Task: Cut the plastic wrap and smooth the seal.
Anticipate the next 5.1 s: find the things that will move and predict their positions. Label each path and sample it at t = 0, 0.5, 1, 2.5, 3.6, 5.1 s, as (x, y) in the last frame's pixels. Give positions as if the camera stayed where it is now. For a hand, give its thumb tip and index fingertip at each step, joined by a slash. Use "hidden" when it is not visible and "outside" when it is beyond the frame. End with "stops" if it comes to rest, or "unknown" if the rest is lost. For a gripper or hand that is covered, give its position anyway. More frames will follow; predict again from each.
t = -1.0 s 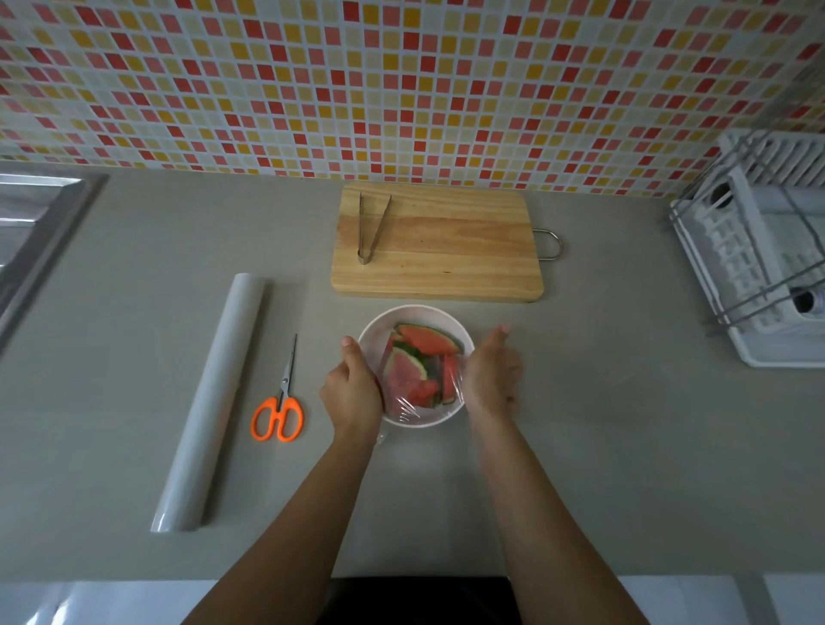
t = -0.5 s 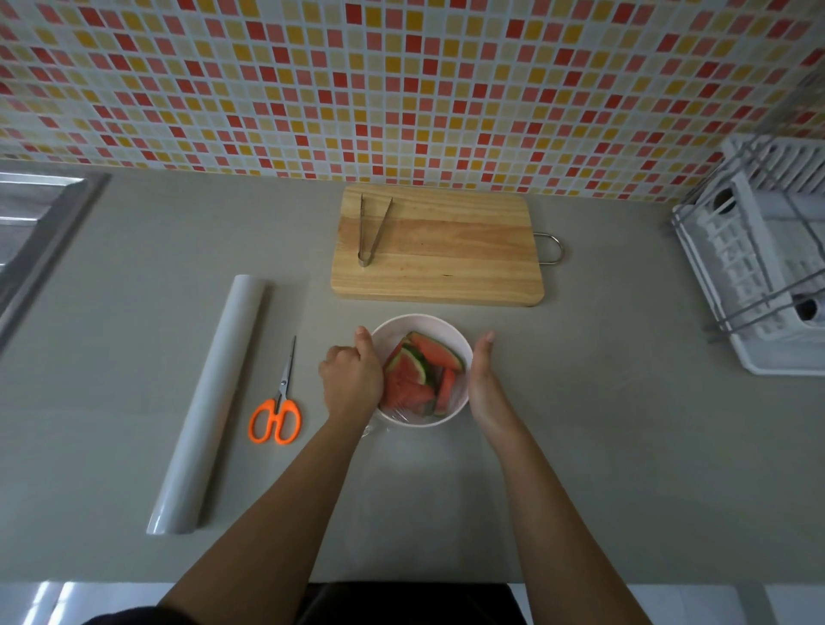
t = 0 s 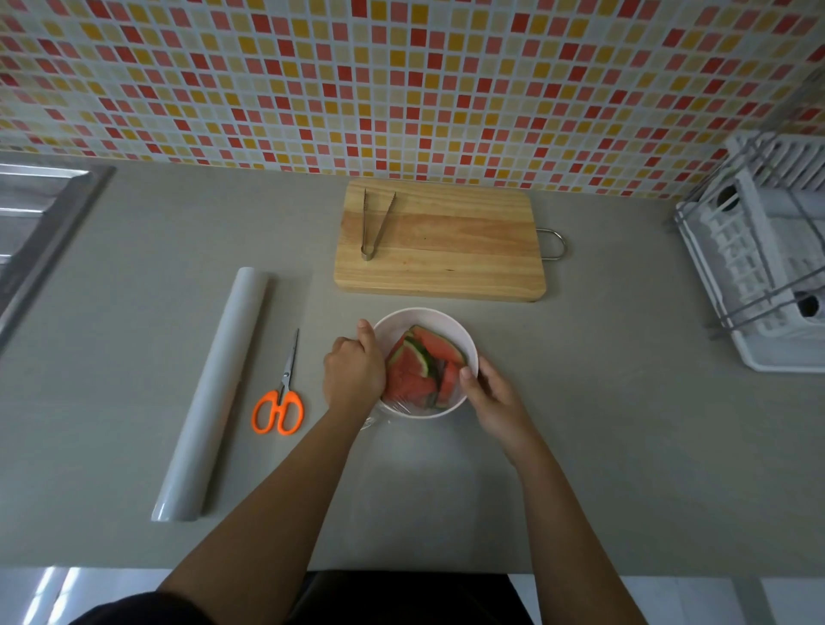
left hand: (357, 319)/(356, 344) (357, 320)/(356, 346) (352, 345)/(348, 328) (390, 308)/(390, 342) (377, 279)/(403, 309) (330, 269)/(376, 298)
right hand: (457, 371)/(447, 354) (461, 400)/(453, 360) (501, 348)/(489, 330) (457, 304)/(452, 336) (469, 283)/(456, 326) (489, 344)/(458, 345)

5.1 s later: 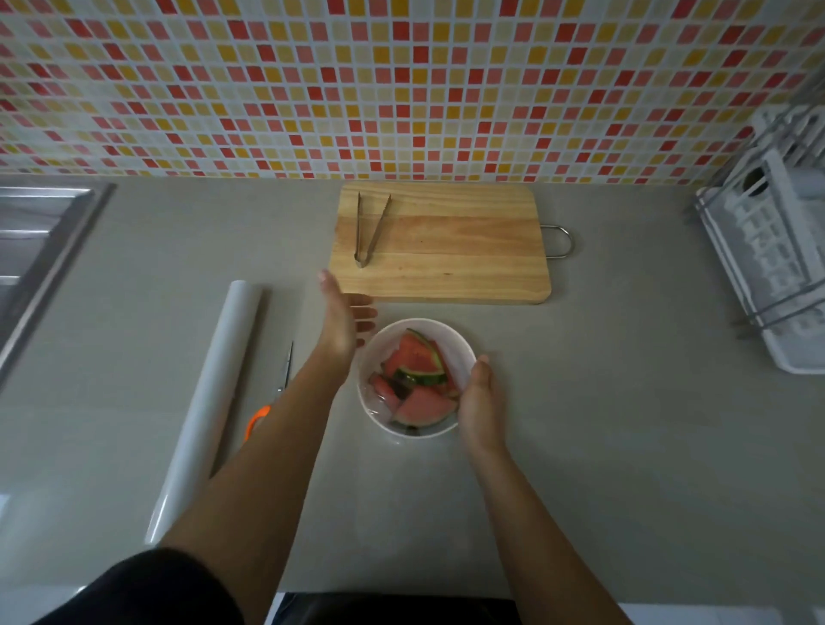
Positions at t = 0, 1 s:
white bowl of watermelon slices covered in plastic wrap: (418, 378) (417, 351)
left hand: (315, 282)/(367, 308) (340, 341)/(388, 329)
right hand: (486, 353)/(455, 354) (488, 325)/(437, 327)

